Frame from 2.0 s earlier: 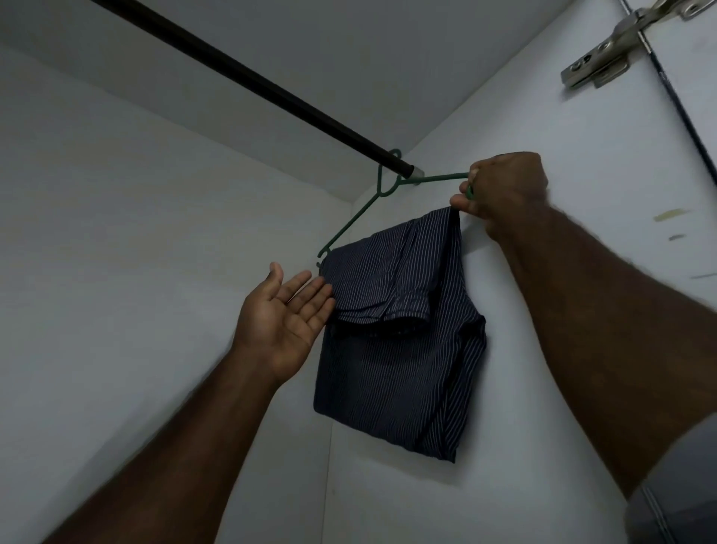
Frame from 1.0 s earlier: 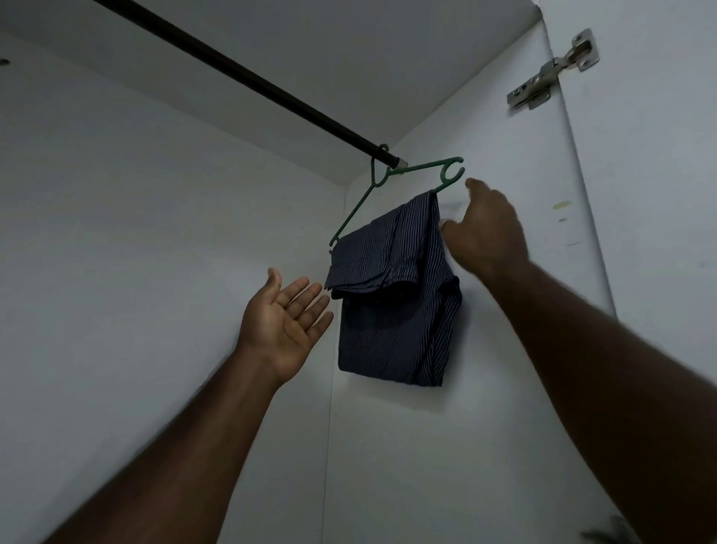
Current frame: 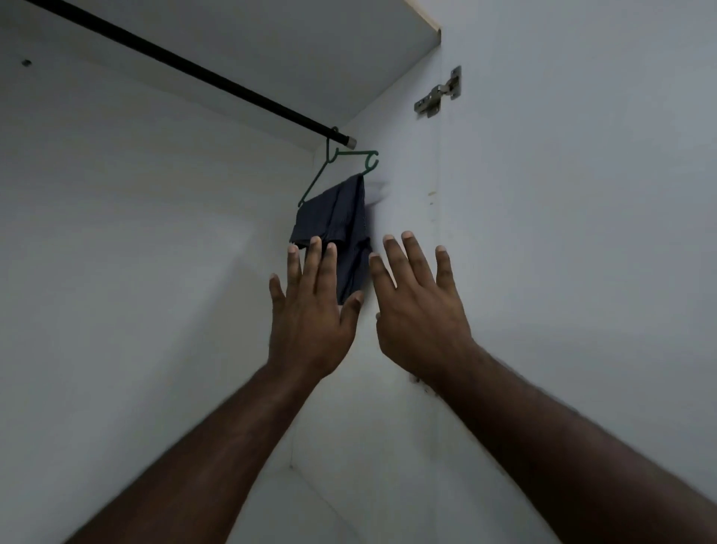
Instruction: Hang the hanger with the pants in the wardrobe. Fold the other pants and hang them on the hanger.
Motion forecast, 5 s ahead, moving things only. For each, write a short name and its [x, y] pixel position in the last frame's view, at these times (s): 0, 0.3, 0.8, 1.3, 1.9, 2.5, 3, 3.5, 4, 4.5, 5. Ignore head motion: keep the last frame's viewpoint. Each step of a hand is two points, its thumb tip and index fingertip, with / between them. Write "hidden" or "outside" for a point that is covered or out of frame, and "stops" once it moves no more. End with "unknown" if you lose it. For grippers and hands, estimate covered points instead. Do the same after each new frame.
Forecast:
left hand: [357, 289]/[325, 244] [419, 297]/[379, 237] outside/[620, 307] unknown
right hand: [382, 309]/[380, 254] [450, 316]/[447, 243] outside/[716, 323] unknown

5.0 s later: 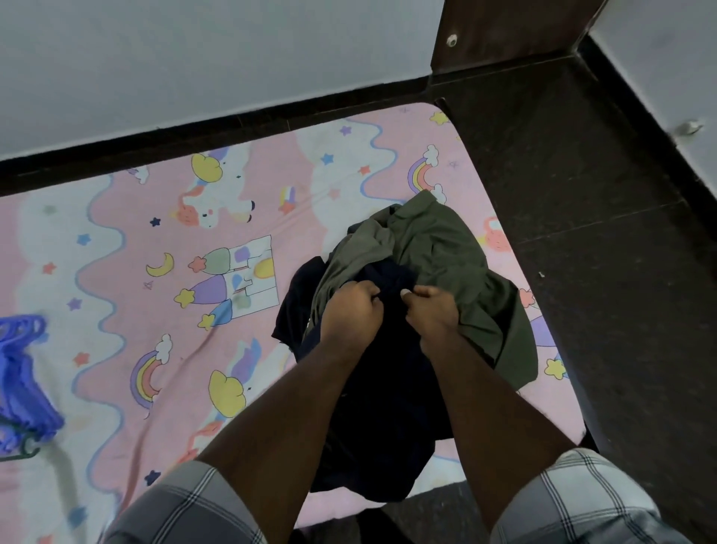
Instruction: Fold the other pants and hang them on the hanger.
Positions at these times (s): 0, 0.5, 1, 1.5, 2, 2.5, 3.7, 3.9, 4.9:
dark navy pants: [392, 337] [327, 376] [202, 424] [250, 374] [282, 365] [278, 369] [195, 287] [195, 287] [295, 310]
left hand: [370, 301]/[373, 305] [247, 332]/[259, 325] outside [114, 362]/[116, 347] [176, 304]/[176, 299] [194, 312]/[187, 310] [134, 346]/[131, 348] [178, 355]/[185, 355] [225, 278]/[230, 271]
right hand: [399, 290]/[407, 291] [295, 313]/[297, 305] [141, 421]/[159, 409] [249, 327]/[256, 319] [289, 276]/[303, 275] [275, 287]/[288, 272] [205, 305]/[202, 320] [225, 328]/[230, 327] [287, 256]/[286, 254]

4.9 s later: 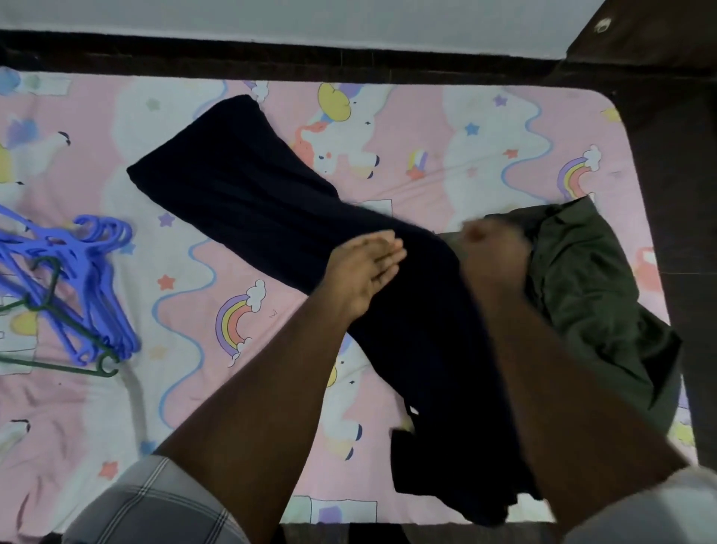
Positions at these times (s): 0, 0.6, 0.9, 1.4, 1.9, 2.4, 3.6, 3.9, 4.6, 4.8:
dark navy pants: [398, 289] [369, 246] [369, 246] [369, 246] [313, 241] [318, 240] [237, 17] outside hidden hidden
left hand: [388, 246]/[393, 239] [346, 321]/[352, 318] [257, 288]/[271, 281] [140, 193]/[147, 190] [129, 165]/[134, 165] [135, 166]/[135, 163] unknown
right hand: [467, 240]/[459, 237] [419, 309]/[415, 300] [340, 281]/[338, 272] [225, 165]/[231, 162] [224, 102]/[233, 96] [227, 111]/[240, 107] unknown

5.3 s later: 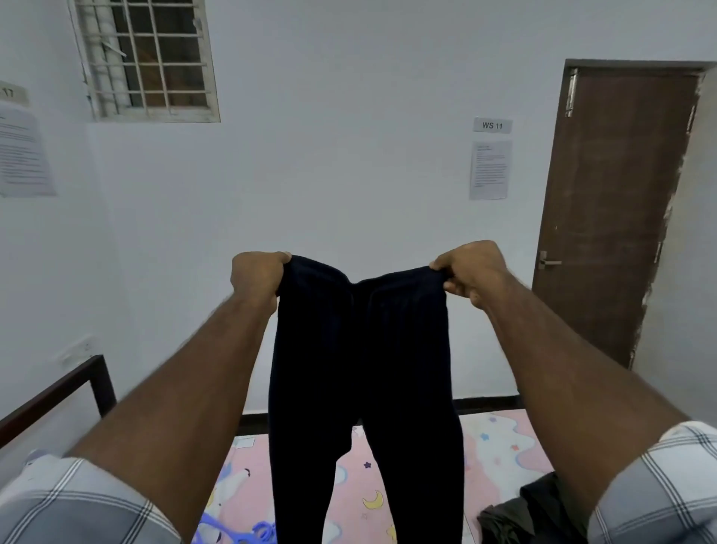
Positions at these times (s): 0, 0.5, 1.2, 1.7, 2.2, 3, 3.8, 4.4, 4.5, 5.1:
dark navy pants: [364, 398] [370, 400] [382, 414] [377, 410] [381, 409] [376, 411] [397, 368] [391, 381] [384, 374] [369, 405]
left hand: [292, 254]/[283, 263] [324, 256]/[321, 261] [388, 271]/[378, 262] [367, 271]/[367, 262] [353, 269]/[354, 261] [339, 275]/[342, 268] [326, 219]/[318, 205] [325, 226]/[315, 213] [324, 228]/[316, 216] [300, 253]/[300, 238]
right hand: [433, 268]/[440, 267] [418, 272]/[425, 273] [391, 269]/[389, 264] [430, 301]/[439, 290] [420, 307]/[420, 279] [413, 308]/[416, 279] [412, 206]/[410, 188] [407, 224]/[405, 208] [409, 217]/[409, 202] [386, 244]/[387, 232]

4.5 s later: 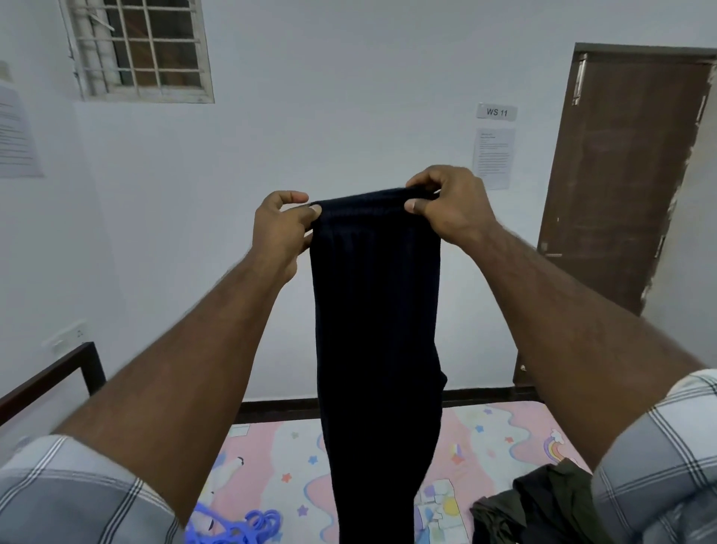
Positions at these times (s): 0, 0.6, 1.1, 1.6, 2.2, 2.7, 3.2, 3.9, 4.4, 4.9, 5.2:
dark navy pants: [378, 370] [359, 403] [337, 379] [343, 420] [361, 391] [356, 297] [333, 425] outside outside outside outside
left hand: [316, 214]/[308, 201] [290, 241]/[291, 225] [274, 207]/[275, 194] [299, 294]/[304, 284] [330, 304]/[331, 298] [314, 212]/[315, 205] [277, 330]/[279, 320] outside outside [299, 543]/[305, 532] [322, 488]/[325, 481]
right hand: [407, 204]/[407, 188] [383, 233]/[384, 220] [367, 201]/[367, 188] [368, 291]/[368, 281] [377, 300]/[375, 295] [373, 208]/[373, 200] [363, 330]/[363, 317] outside outside outside/[383, 542] [383, 495]/[386, 483]

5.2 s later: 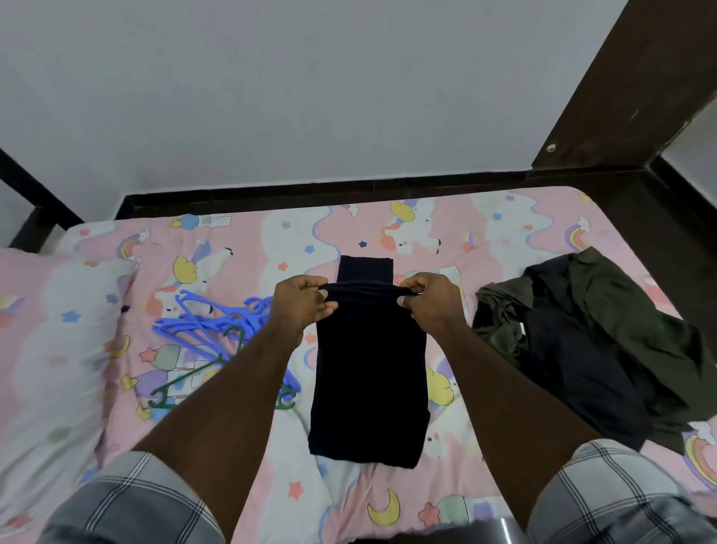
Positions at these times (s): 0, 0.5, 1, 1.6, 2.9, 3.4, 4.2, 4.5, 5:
dark navy pants: [370, 370] [371, 329] [367, 335] [366, 337] [369, 338] [369, 324] [368, 325] [366, 331] [360, 365]
left hand: [322, 294]/[326, 286] [336, 253]/[338, 248] [338, 255]/[341, 250] [350, 257]/[351, 259] [362, 249]/[360, 263] [361, 225]/[363, 237] [358, 266]/[353, 258] [353, 274]/[349, 263] [335, 368]/[334, 348]
right hand: [399, 300]/[402, 287] [391, 255]/[393, 247] [384, 257]/[387, 252] [384, 261]/[393, 258] [390, 263]/[405, 262] [387, 261]/[387, 252] [389, 262]/[388, 248] [390, 270]/[387, 259] [391, 374]/[384, 362]

